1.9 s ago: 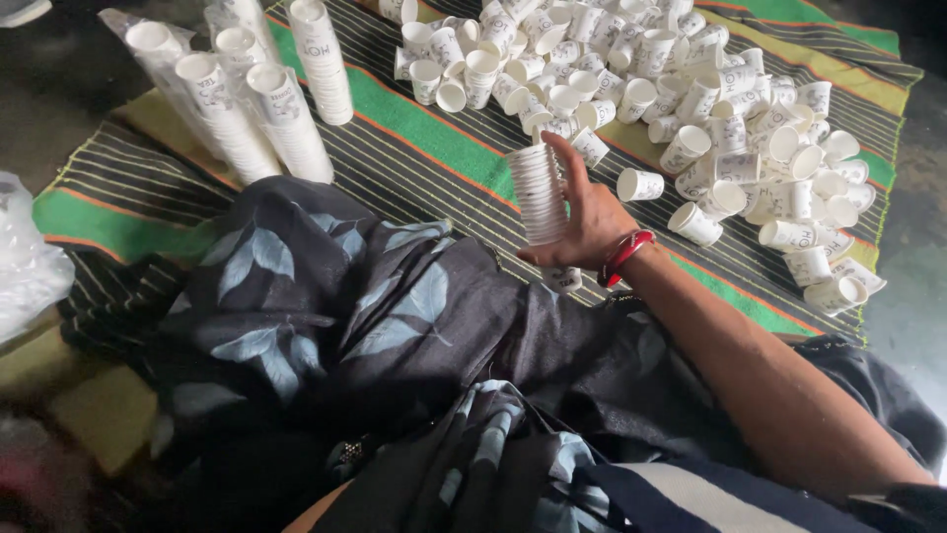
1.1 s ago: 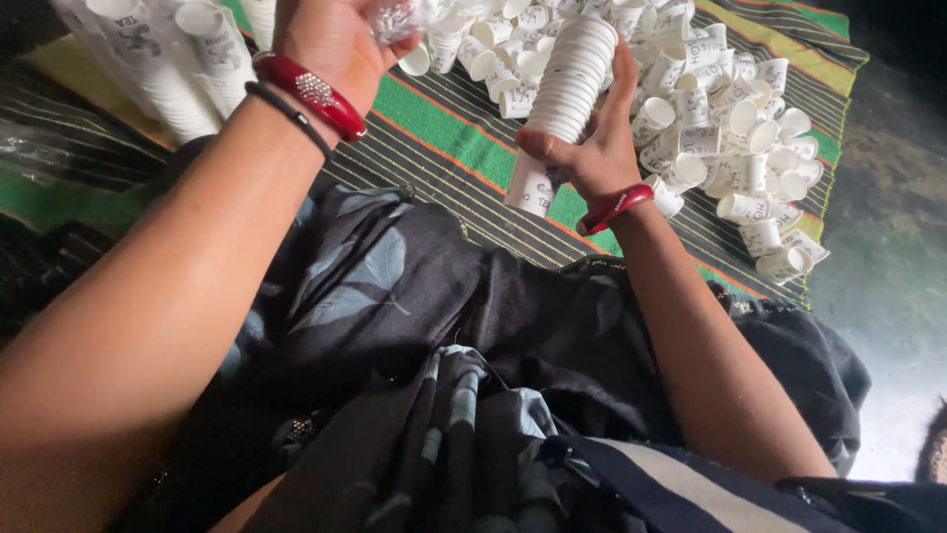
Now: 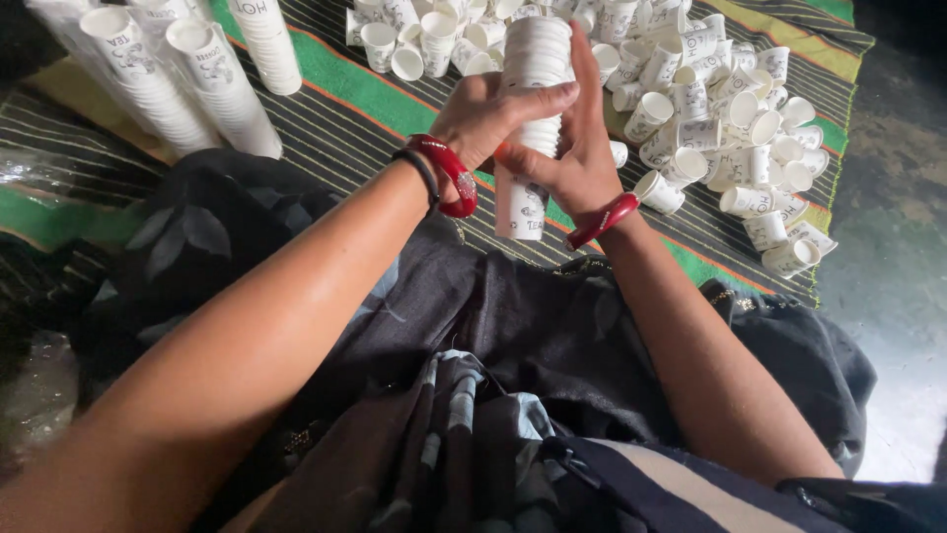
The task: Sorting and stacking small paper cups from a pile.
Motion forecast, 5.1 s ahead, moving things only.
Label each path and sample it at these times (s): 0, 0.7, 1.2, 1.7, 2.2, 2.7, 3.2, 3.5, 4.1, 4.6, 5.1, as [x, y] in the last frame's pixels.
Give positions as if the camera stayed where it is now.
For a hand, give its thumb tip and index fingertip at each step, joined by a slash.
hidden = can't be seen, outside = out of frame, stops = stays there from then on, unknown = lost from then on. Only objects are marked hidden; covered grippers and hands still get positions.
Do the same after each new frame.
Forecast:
stack of white paper cups: [531, 124] [513, 87] [489, 87] [463, 40] [465, 32] [457, 36] [480, 50] [474, 79] [497, 160] [519, 189] [517, 182]
clear plastic sleeve: [498, 49] [567, 82] [613, 56] [623, 54] [631, 74] [643, 94] [669, 113] [652, 112] [639, 107] [624, 104] [617, 126]
left hand: [561, 90]/[546, 105] [521, 8]/[535, 36] [472, 12]/[497, 41] outside/[371, 25] outside/[360, 0] outside/[368, 26] [467, 5]/[388, 62] [459, 35]/[398, 84] [466, 150]/[472, 162] [500, 190]/[510, 173] [496, 194]/[515, 158]
right hand: [503, 158]/[582, 33] [598, 70]/[508, 117] [615, 63]/[613, 74] [651, 42]/[627, 67] [607, 57]/[596, 61] [591, 68]/[596, 90] [586, 70]/[600, 53] [578, 76]/[571, 64] [560, 104]/[544, 111] [570, 120]/[555, 128] [582, 111]/[555, 120]

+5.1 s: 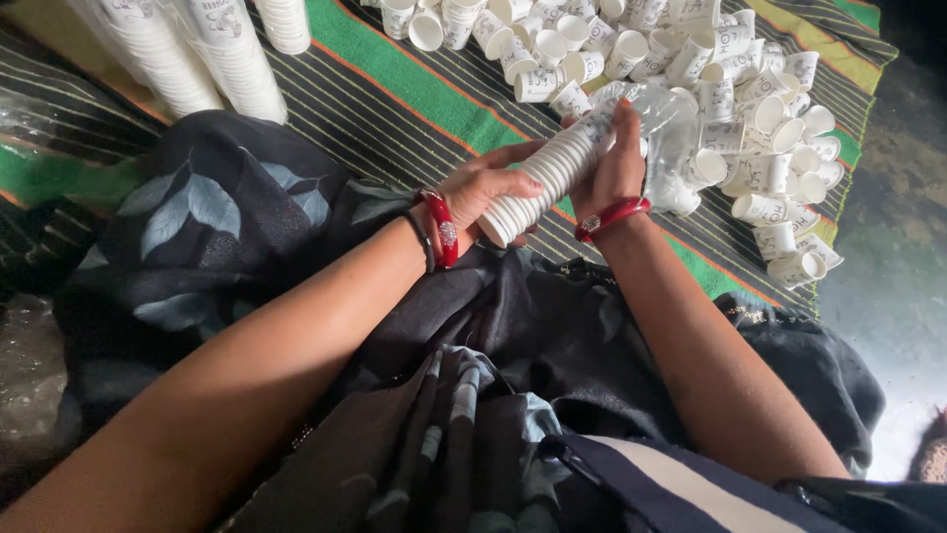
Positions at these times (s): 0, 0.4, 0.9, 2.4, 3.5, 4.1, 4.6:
stack of white paper cups: [550, 173] [552, 166] [540, 174] [526, 186] [529, 186] [530, 188] [525, 178]
clear plastic sleeve: [660, 126] [660, 120] [618, 110] [574, 97] [559, 98] [564, 96] [543, 73]
left hand: [536, 186]/[554, 149] [530, 183]/[548, 130] [546, 182]/[534, 133] [527, 103]/[517, 102] [512, 125]/[511, 122] [515, 126]/[516, 124] [488, 148]/[492, 146]
right hand: [626, 105]/[593, 111] [636, 103]/[591, 96] [609, 101]/[570, 103] [589, 97]/[535, 115] [595, 97]/[548, 106] [599, 104]/[547, 112] [567, 120]/[524, 141]

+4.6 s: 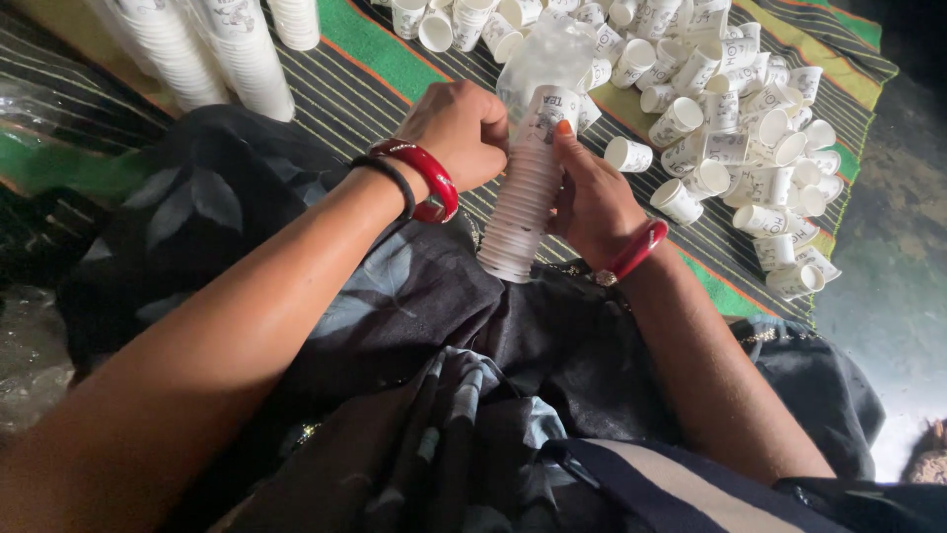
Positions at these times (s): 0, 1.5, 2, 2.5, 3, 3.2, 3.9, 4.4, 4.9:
stack of white paper cups: [528, 184] [539, 185] [565, 167] [570, 143] [563, 141] [585, 176] [556, 159] [570, 121] [619, 107]
clear plastic sleeve: [547, 81] [583, 82] [618, 109] [635, 74] [622, 78] [624, 115] [571, 118] [620, 94] [668, 79]
left hand: [493, 153]/[496, 151] [550, 259]/[545, 225] [567, 177]/[533, 161] [553, 212]/[548, 99] [549, 190]/[543, 118] [574, 241]/[584, 148] [516, 178]/[527, 128] [498, 134]/[499, 113] [532, 156]/[520, 106]
right hand: [570, 127]/[528, 147] [567, 114]/[543, 104] [616, 102]/[592, 109] [566, 112]/[541, 120] [608, 95]/[544, 110] [622, 102]/[595, 109] [546, 130]/[523, 137] [591, 100]/[517, 121] [642, 82]/[597, 72]

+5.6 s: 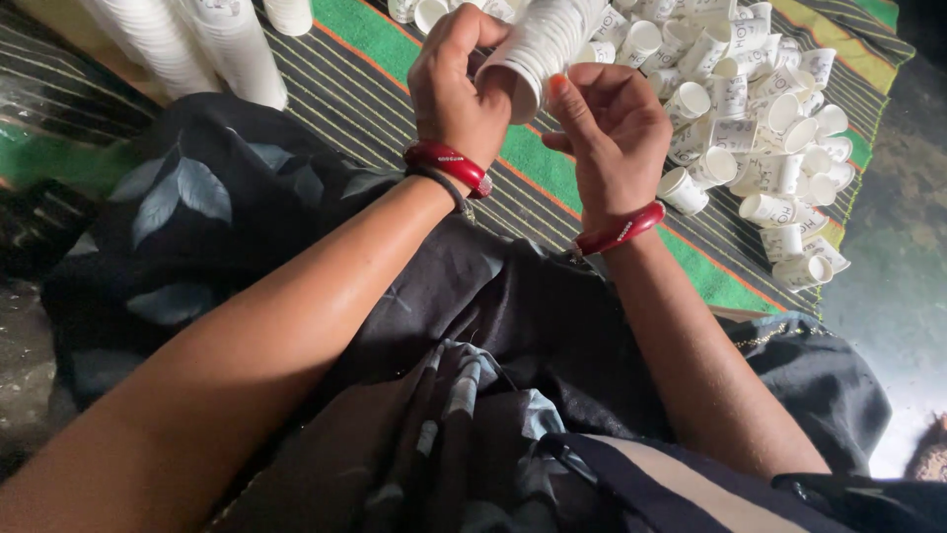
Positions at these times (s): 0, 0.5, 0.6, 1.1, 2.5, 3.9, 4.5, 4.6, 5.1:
stack of white paper cups: [550, 30] [552, 53] [555, 58] [560, 45] [549, 65] [537, 34] [512, 38] [532, 40] [532, 51]
clear plastic sleeve: [555, 27] [555, 46] [561, 49] [566, 39] [551, 58] [540, 31] [514, 35] [534, 37] [532, 48]
left hand: [502, 56]/[495, 39] [508, 91]/[514, 77] [513, 87]/[516, 75] [512, 83]/[522, 35] [524, 95]/[542, 47] [519, 70]/[486, 49] [489, 75]/[462, 55] [504, 79]/[474, 55] [505, 91]/[483, 58]
right hand: [562, 83]/[577, 78] [559, 89]/[569, 92] [555, 90]/[565, 91] [585, 79]/[587, 82] [578, 108]/[583, 100] [566, 84]/[586, 71] [549, 85]/[594, 74] [550, 96]/[582, 78] [572, 78]/[576, 76]

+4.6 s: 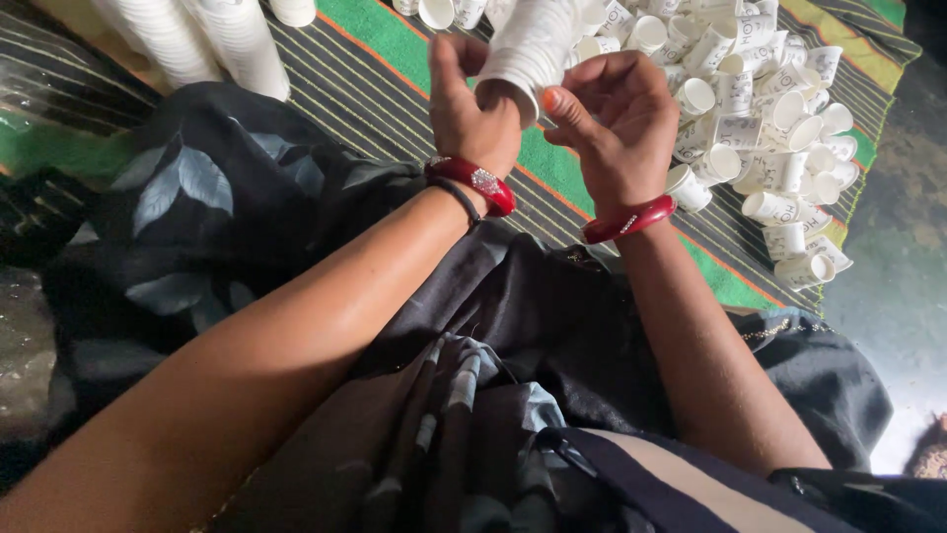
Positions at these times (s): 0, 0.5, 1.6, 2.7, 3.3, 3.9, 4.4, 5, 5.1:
stack of white paper cups: [533, 37] [533, 48] [552, 36] [580, 63] [588, 137] [606, 105] [567, 112] [534, 153] [541, 161]
clear plastic sleeve: [534, 34] [533, 45] [554, 36] [580, 63] [590, 134] [613, 96] [567, 106] [534, 153] [541, 161]
left hand: [505, 76]/[474, 53] [506, 89]/[483, 56] [522, 60]/[529, 6] [533, 85]/[540, 62] [558, 158]/[562, 149] [597, 108]/[594, 95] [557, 82]/[540, 84] [585, 159]/[592, 62] [585, 126]/[581, 75]
right hand: [550, 93]/[583, 76] [572, 75]/[577, 73] [579, 96]/[591, 88] [570, 77]/[523, 70] [618, 79]/[583, 94] [657, 48]/[565, 56] [572, 101]/[581, 90] [585, 82]/[586, 81] [587, 84]/[591, 77]

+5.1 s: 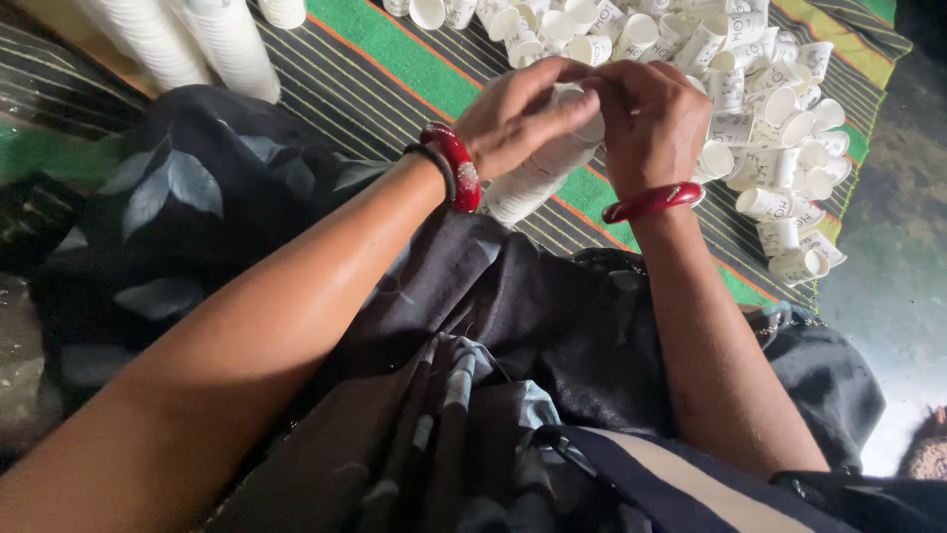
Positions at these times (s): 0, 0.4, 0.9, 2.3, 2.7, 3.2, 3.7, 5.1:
stack of white paper cups: [543, 158] [548, 158] [574, 138] [514, 133] [520, 144] [516, 143] [517, 134] [536, 139]
clear plastic sleeve: [543, 158] [548, 158] [583, 121] [525, 129] [532, 137] [522, 132] [526, 129] [554, 137]
left hand: [587, 124]/[584, 73] [539, 81]/[547, 77] [583, 98]/[575, 91] [536, 119]/[545, 112] [530, 123]/[535, 112] [514, 121]/[515, 81] [560, 132]/[536, 105] [561, 122]/[564, 120]
right hand: [590, 82]/[594, 75] [570, 102]/[577, 87] [600, 108]/[605, 89] [558, 123]/[577, 103] [544, 133]/[571, 95] [532, 129]/[544, 122] [565, 126]/[578, 90] [577, 120]/[595, 107]

